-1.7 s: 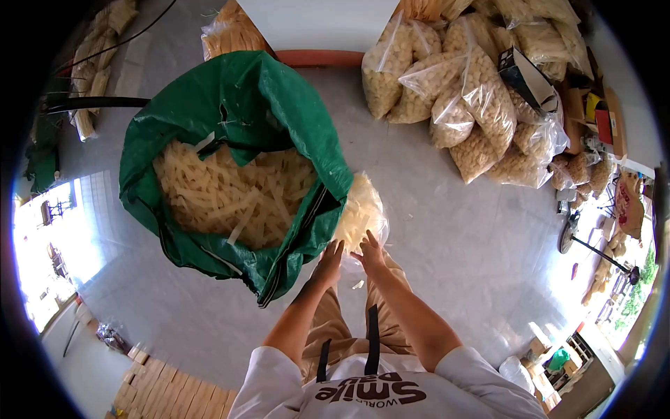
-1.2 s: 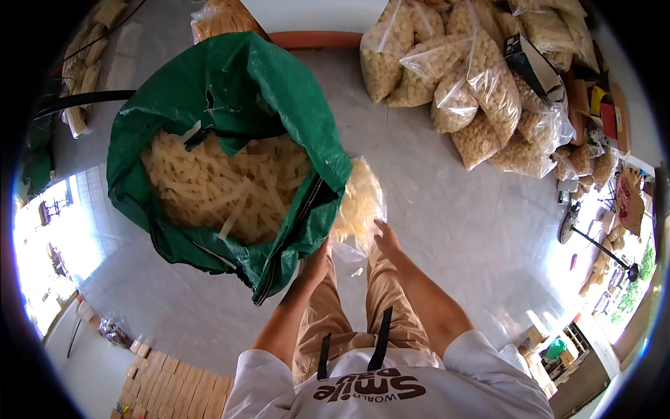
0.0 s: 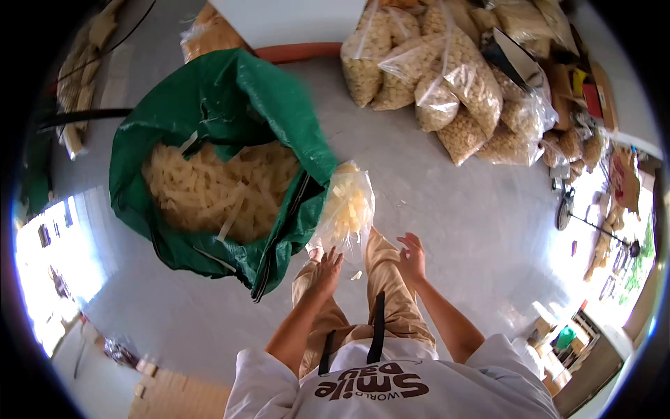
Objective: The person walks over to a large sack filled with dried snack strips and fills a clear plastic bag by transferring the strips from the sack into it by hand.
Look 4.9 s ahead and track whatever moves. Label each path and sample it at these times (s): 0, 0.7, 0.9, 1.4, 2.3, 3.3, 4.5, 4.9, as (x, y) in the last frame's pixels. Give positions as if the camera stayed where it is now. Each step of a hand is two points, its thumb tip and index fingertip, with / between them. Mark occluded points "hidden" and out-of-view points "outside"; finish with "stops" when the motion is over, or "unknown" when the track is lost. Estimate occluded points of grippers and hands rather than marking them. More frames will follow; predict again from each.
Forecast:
clear plastic bag of snack strips: (347, 209) (347, 209) (347, 209) (346, 209) (365, 226) (347, 223) (314, 248) (314, 248)
left hand: (334, 270)/(340, 254) (330, 286)/(346, 270) (365, 264)/(380, 254) (360, 240)/(369, 224) (339, 276)/(347, 275) (305, 268)/(306, 266) (222, 256)/(213, 254) (232, 255)/(229, 258)
right hand: (404, 249)/(398, 236) (390, 298)/(391, 288) (372, 292)/(369, 286) (353, 280)/(354, 274) (369, 263)/(369, 254) (381, 259)/(380, 260) (255, 241)/(244, 218) (231, 196)/(246, 169)

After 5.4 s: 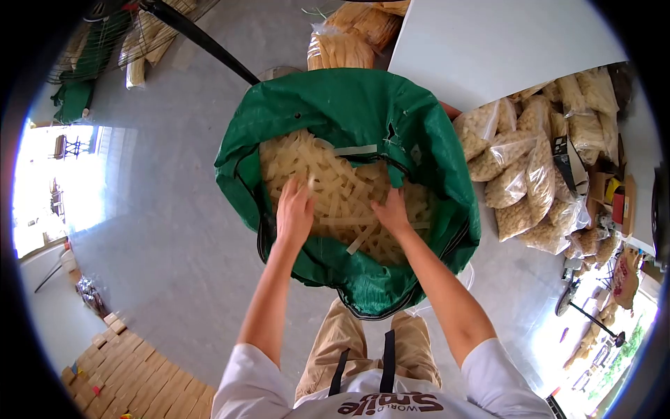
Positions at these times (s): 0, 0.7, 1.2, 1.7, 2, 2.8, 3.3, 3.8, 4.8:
handful of dried snack strips: hidden hidden hidden hidden hidden (337, 200) (341, 207) (350, 205) (374, 275)
left hand: (313, 196)/(309, 191) (304, 214)/(311, 201) (302, 174)/(275, 142) (334, 212)/(323, 176) (316, 206)/(275, 173) (334, 222)/(290, 189) (341, 233)/(317, 190) (347, 227)/(333, 196) (355, 284)/(336, 252)
right hand: (373, 201)/(387, 182) (426, 156)/(421, 144) (389, 213)/(392, 205) (404, 100)/(416, 79) (368, 149)/(379, 137) (346, 223)/(362, 177) (347, 229)/(358, 189) (354, 233)/(364, 193) (404, 310)/(414, 289)

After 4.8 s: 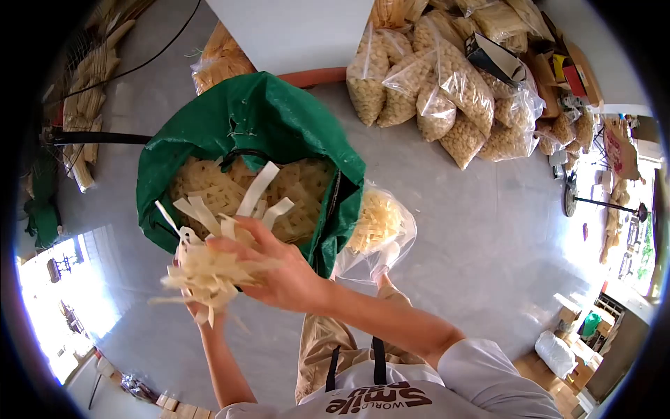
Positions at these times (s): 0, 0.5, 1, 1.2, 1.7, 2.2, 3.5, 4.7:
handful of dried snack strips: (218, 260) (390, 270) (378, 234) (380, 231) (371, 222) hidden hidden hidden
handful of dried snack strips: hidden hidden hidden hidden hidden hidden (259, 219) (283, 304)
left hand: (228, 275)/(202, 252) (380, 291)/(371, 260) (383, 258)/(374, 235) (379, 259)/(372, 236) (359, 251)/(342, 232) (262, 239)/(252, 228) (258, 232)/(254, 223) (254, 291)/(228, 264)
right hand: (245, 285)/(220, 260) (401, 297)/(403, 262) (387, 253)/(383, 232) (391, 253)/(388, 233) (389, 226)/(401, 211) (337, 243)/(333, 205) (291, 238)/(277, 212) (348, 278)/(324, 256)

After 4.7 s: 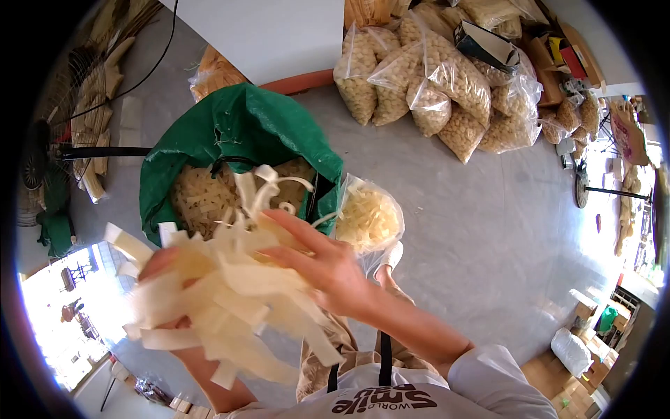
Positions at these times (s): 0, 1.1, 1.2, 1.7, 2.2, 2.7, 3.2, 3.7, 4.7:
handful of dried snack strips: (225, 288) (359, 240) (358, 237) (358, 224) hidden hidden hidden hidden hidden
handful of dried snack strips: hidden hidden hidden hidden hidden hidden hidden (260, 210) (239, 217)
left hand: (200, 274)/(179, 250) (354, 264)/(350, 257) (355, 259)/(352, 253) (358, 254)/(356, 236) (336, 256)/(336, 245) (234, 231)/(217, 230) (245, 214)/(218, 212) (253, 214)/(237, 210) (249, 242)/(236, 217)
right hand: (298, 270)/(259, 245) (377, 229)/(361, 228) (375, 224)/(358, 223) (383, 222)/(366, 220) (391, 237)/(386, 230) (266, 235)/(269, 198) (276, 196)/(285, 159) (263, 210)/(269, 179) (247, 229)/(245, 210)

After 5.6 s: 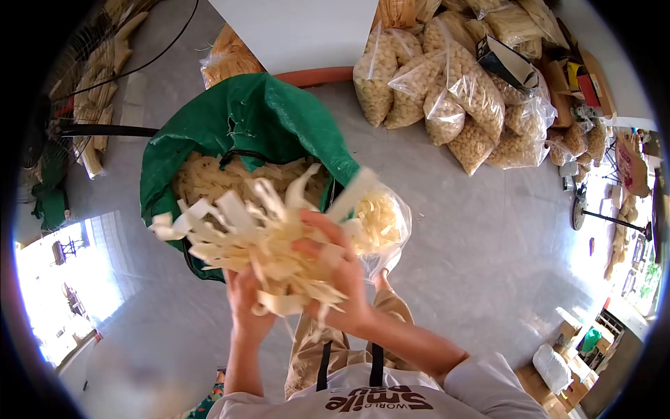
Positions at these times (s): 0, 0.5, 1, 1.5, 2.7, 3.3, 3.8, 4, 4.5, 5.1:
clear plastic bag of snack strips: (380, 225) (380, 225) (380, 225) (380, 225) (380, 225) (379, 217) (378, 209) (379, 212) (375, 220) (373, 223)
handful of dried snack strips: (272, 243) (404, 231) (375, 218) (376, 217) (366, 222) hidden hidden hidden hidden hidden
left hand: (283, 282)/(258, 255) (396, 260)/(411, 235) (357, 246)/(364, 221) (367, 249)/(377, 224) (353, 252)/(355, 230) (351, 253)/(355, 232) (367, 256)/(368, 233) (368, 256)/(376, 239) (343, 251)/(335, 240) (328, 252)/(332, 253)
right hand: (290, 284)/(295, 246) (404, 257)/(422, 238) (369, 244)/(377, 226) (376, 242)/(385, 225) (376, 233)/(388, 214) (349, 192)/(352, 174) (374, 235)/(371, 226) (388, 238)/(388, 226) (368, 202)/(376, 204) (378, 214)/(378, 197)

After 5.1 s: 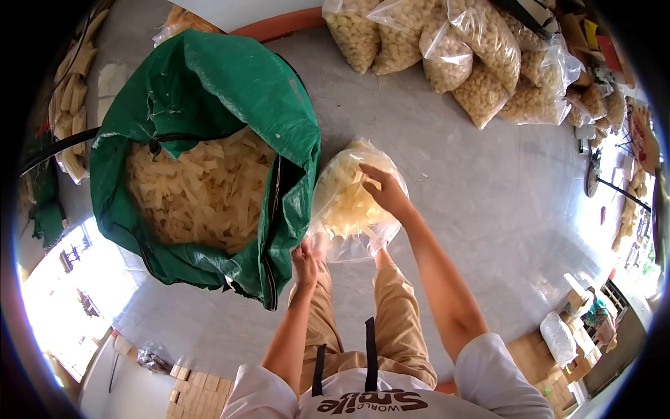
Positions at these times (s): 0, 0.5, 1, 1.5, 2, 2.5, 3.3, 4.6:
clear plastic bag of snack strips: (356, 201) (368, 207) (372, 208) (365, 209) stops
handful of dried snack strips: hidden hidden hidden hidden hidden (239, 208) (238, 202) (115, 237)
left hand: (304, 238)/(311, 237) (308, 236)/(316, 239) (318, 231)/(322, 241) (196, 276)/(194, 262) (236, 283)/(232, 271) (224, 228)/(194, 189) (234, 233)/(214, 192) (133, 320)/(106, 257)
right hand: (362, 186)/(362, 163) (414, 245)/(409, 242) (413, 255)/(406, 252) (269, 296)/(253, 277) (243, 201)/(265, 181) (254, 197)/(282, 181) (244, 199)/(278, 182) (117, 263)/(129, 215)

